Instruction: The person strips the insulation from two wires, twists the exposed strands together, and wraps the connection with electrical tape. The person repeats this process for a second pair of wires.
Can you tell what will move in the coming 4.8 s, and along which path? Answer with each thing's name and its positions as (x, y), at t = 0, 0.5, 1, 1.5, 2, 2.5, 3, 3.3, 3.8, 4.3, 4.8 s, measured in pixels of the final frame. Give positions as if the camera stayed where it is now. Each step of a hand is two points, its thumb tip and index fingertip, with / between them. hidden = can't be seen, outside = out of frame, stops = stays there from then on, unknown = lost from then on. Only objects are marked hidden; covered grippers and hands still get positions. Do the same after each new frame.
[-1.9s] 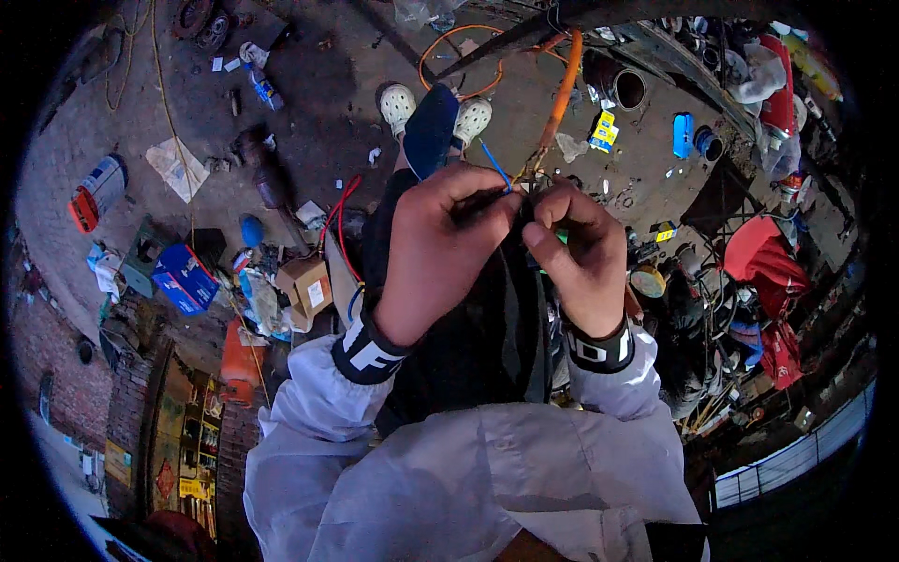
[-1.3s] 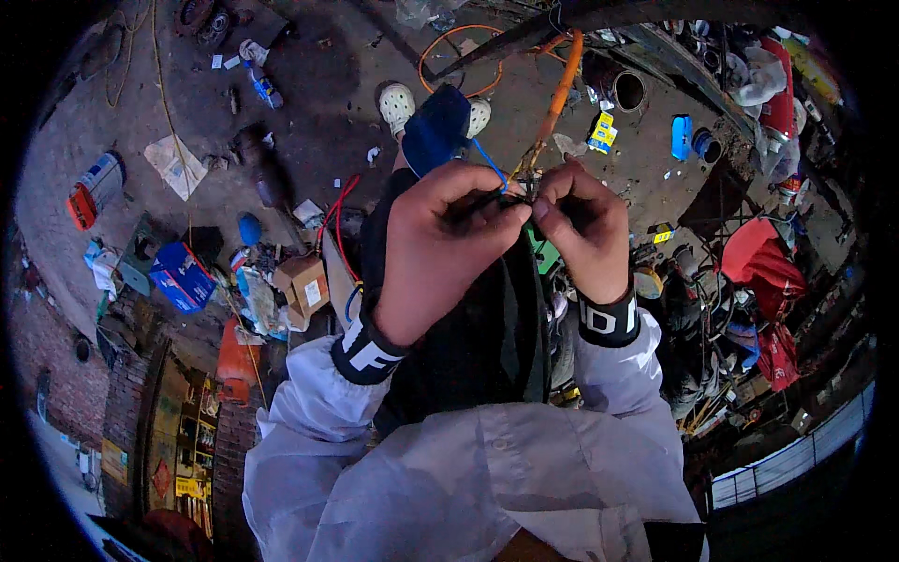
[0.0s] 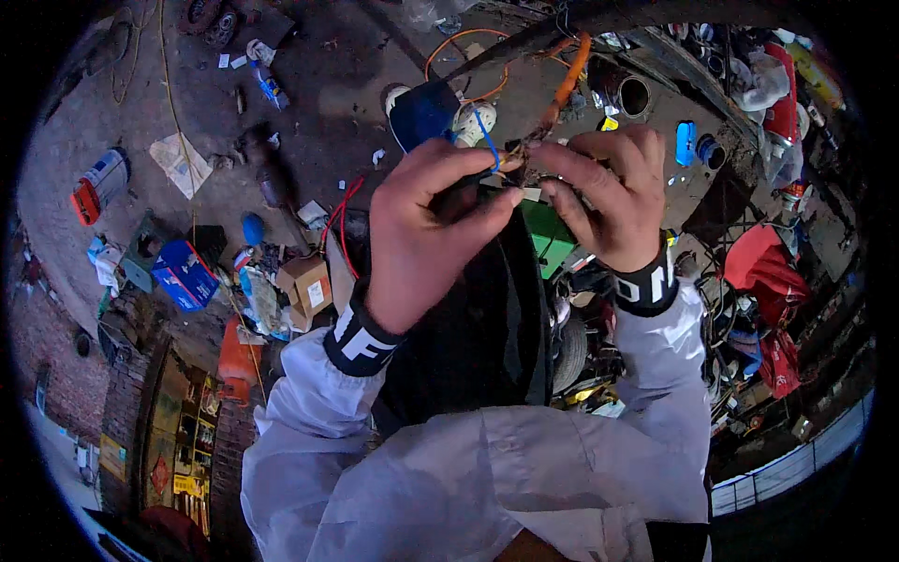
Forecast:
orange power cable: (566, 87) (574, 92) (577, 89) (582, 88) (572, 86) (581, 80) (571, 88) (574, 92) (587, 88) (577, 90) (579, 89)
black electrical tape strip: (523, 174) (535, 138) (533, 174) (537, 141) (520, 177) (537, 181) (531, 187) (535, 155) (560, 145) (540, 146) (550, 181)
blue folding LED lamp with short cord: (424, 118) (411, 137) (395, 137) (392, 118) (381, 121) (398, 93) (432, 112) (469, 104) (451, 107) (468, 96) (463, 99)
left hand: (510, 197)/(499, 161) (513, 199)/(498, 160) (504, 201)/(520, 172) (511, 197)/(519, 179) (482, 219)/(512, 193) (506, 201)/(531, 186) (516, 207)/(514, 176) (520, 188)/(515, 165) (520, 180)/(531, 161) (525, 193)/(523, 167) (530, 232)/(546, 209)
right hand: (552, 183)/(542, 153) (547, 191)/(551, 162) (550, 193)/(552, 161) (556, 199)/(556, 164) (572, 210)/(550, 159) (571, 194)/(569, 168) (553, 177)/(555, 154) (550, 183)/(554, 154) (573, 191)/(566, 147) (546, 194)/(569, 154) (584, 193)/(580, 178)

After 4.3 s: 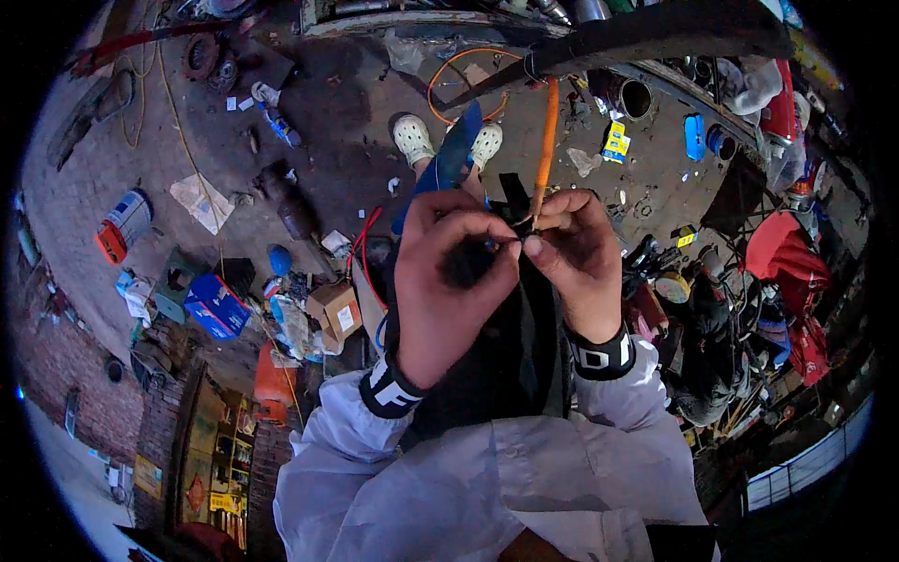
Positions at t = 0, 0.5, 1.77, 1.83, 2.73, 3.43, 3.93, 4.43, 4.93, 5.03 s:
black electrical tape strip: (517, 205) (527, 239) (514, 225) (510, 229) (505, 245) (525, 258) stops
blue folding LED lamp with short cord: (444, 169) (441, 171) (415, 187) (415, 190) (373, 216) (400, 216) (385, 220) (381, 220) (402, 224) (396, 221)
left hand: (505, 253)/(500, 231) (513, 285)/(522, 268) (484, 270)/(505, 240) (483, 270)/(504, 241) (484, 263)/(471, 237) (489, 266)/(490, 244) (490, 264)/(489, 240) (492, 265)/(487, 241) stops
right hand: (526, 248)/(547, 207) (559, 247)/(556, 232) (540, 238)/(524, 230) (528, 249)/(519, 242) (517, 251)/(524, 245) (532, 277)/(541, 268) (525, 283)/(546, 274) (528, 279)/(544, 268) (533, 281)/(546, 272) (538, 278)/(547, 258)

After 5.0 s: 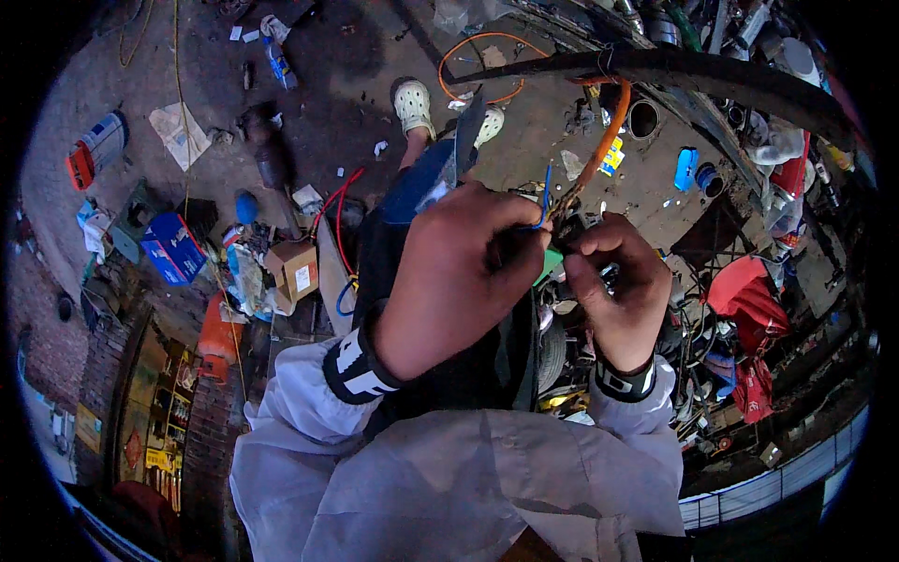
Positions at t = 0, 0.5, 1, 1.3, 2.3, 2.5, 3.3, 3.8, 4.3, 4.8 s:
orange power cable: (612, 133) (613, 135) (614, 136) (611, 132) (605, 128) (607, 125) (590, 124) stops
black electrical tape strip: (562, 247) (557, 234) (555, 242) (559, 240) (552, 229) (552, 217) (523, 200) (529, 190) (517, 203) (503, 160)
blue folding LED lamp with short cord: (435, 171) (424, 175) (425, 168) (425, 176) (450, 134) (458, 133) (422, 145) (459, 142) (425, 126) (427, 143)
left hand: (530, 244)/(531, 221) (531, 245)/(537, 221) (539, 253)/(546, 225) (527, 246)/(529, 226) (531, 241)/(522, 224) (535, 230)/(523, 215) (512, 212)/(501, 194) (511, 205)/(498, 187) (501, 202)/(486, 184) (499, 203)/(490, 183)
right hand: (569, 265)/(582, 246) (560, 254)/(575, 240) (561, 254)/(577, 245) (563, 245)/(574, 237) (556, 234)/(556, 214) (559, 226)/(565, 207) (526, 199)/(533, 192) (518, 187)/(531, 175) (532, 210)/(524, 197) (527, 197)/(517, 189)

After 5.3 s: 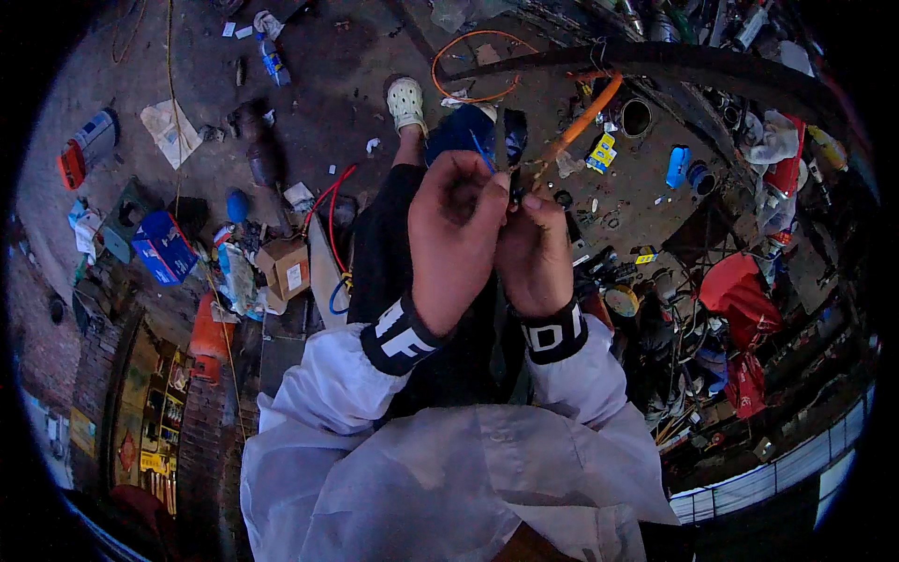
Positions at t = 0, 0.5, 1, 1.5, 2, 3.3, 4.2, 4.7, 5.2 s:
black electrical tape strip: (514, 152) (542, 186) (546, 185) (543, 174) (545, 186) (556, 160) (528, 187) (562, 165) (540, 164)
blue folding LED lamp with short cord: (461, 135) (456, 133) (469, 143) (447, 137) (452, 134) (463, 124) (467, 114) (457, 114) (470, 116)
left hand: (504, 179)/(493, 168) (523, 190)/(525, 178) (528, 203)/(527, 181) (521, 199)/(523, 176) (524, 200)/(526, 176) (517, 217)/(506, 191) (512, 212)/(509, 188) (524, 213)/(523, 190) (525, 217)/(524, 192)
right hand: (526, 197)/(511, 190) (578, 215)/(539, 175) (578, 199)/(586, 191) (563, 215)/(579, 213) (542, 219)/(561, 213) (548, 210)/(561, 201) (540, 202)/(552, 195) (563, 211)/(567, 184) (551, 204)/(565, 192)

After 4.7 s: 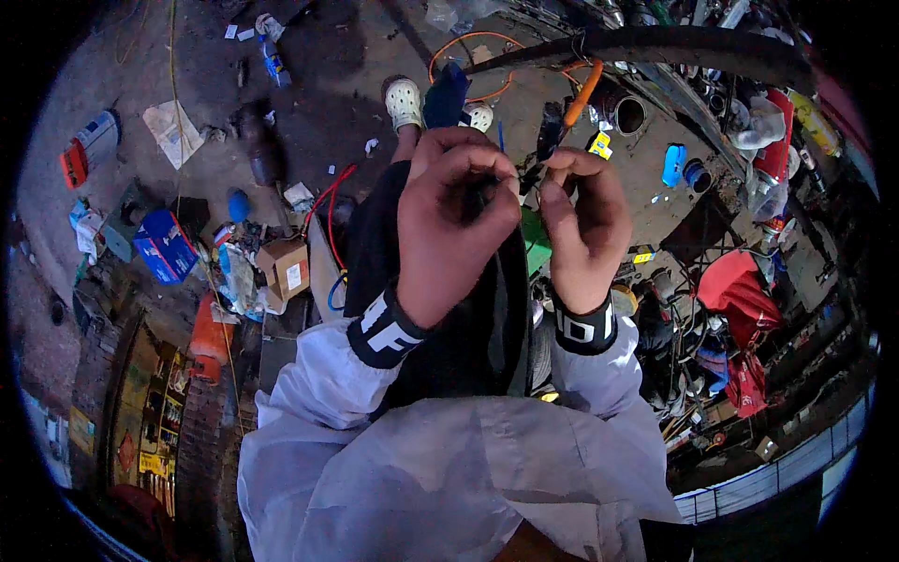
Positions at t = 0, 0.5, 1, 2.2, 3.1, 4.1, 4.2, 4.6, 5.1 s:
black electrical tape strip: (545, 143) (523, 142) (522, 135) (524, 153) (556, 185) (536, 210) (535, 212) (540, 194) (523, 201)
blue folding LED lamp with short cord: (445, 98) (457, 100) (439, 97) (447, 93) (449, 96) (430, 148) (434, 141) (420, 134) (424, 139)
left hand: (510, 189)/(508, 167) (511, 192)/(508, 167) (508, 184)/(501, 159) (518, 197)/(514, 174) (536, 220)/(543, 195) (503, 206)/(509, 157) (501, 204)/(510, 156) (500, 202)/(512, 164) (500, 207)/(506, 161)
right hand: (548, 188)/(550, 162) (536, 180)/(548, 168) (521, 186)/(541, 171) (540, 181)/(548, 173) (644, 159)/(554, 169) (605, 224)/(561, 229) (639, 230)/(558, 239) (611, 201)/(567, 199) (528, 213)/(527, 203)

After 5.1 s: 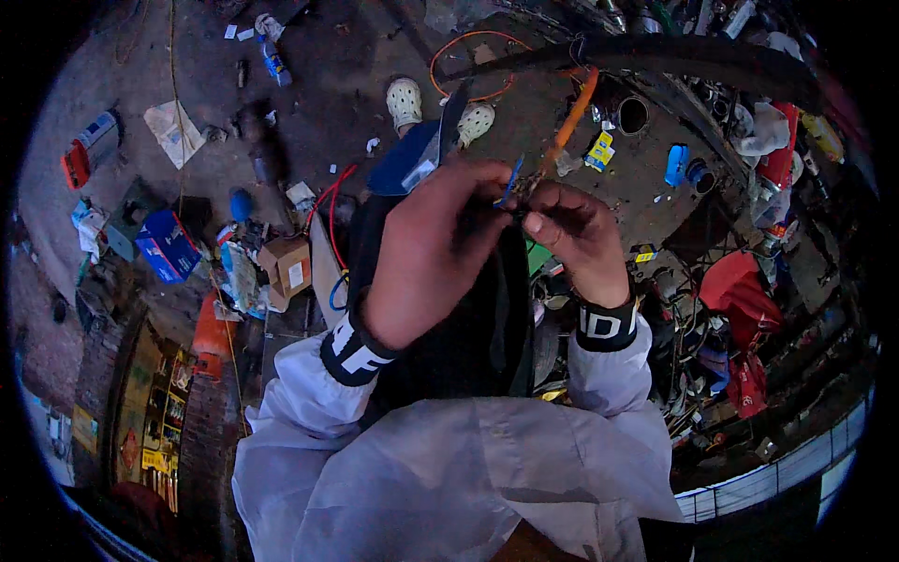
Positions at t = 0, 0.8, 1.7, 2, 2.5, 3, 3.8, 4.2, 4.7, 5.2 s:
black electrical tape strip: (520, 211) (508, 204) (519, 190) (507, 190) (507, 192) (531, 220) (518, 213) (523, 215) (525, 222) (523, 212)
blue folding LED lamp with short cord: (419, 152) (452, 134) (444, 119) (415, 135) (438, 117) (463, 120) (449, 152) (418, 157) (427, 156) (463, 150)
left hand: (496, 219)/(501, 173) (492, 212)/(479, 178) (497, 207)/(477, 159) (490, 202)/(471, 163) (491, 189)/(467, 164) (515, 201)/(496, 164) (526, 224)/(511, 172) (514, 228)/(504, 183) (504, 221)/(491, 190) (510, 221)/(496, 193)
right hand: (524, 224)/(524, 213) (509, 209)/(512, 196) (504, 197)/(527, 180) (508, 202)/(516, 195) (523, 195)/(503, 189) (625, 190)/(555, 178) (622, 175)/(547, 160) (526, 224)/(531, 200) (532, 232)/(529, 205) (525, 215)/(527, 199)

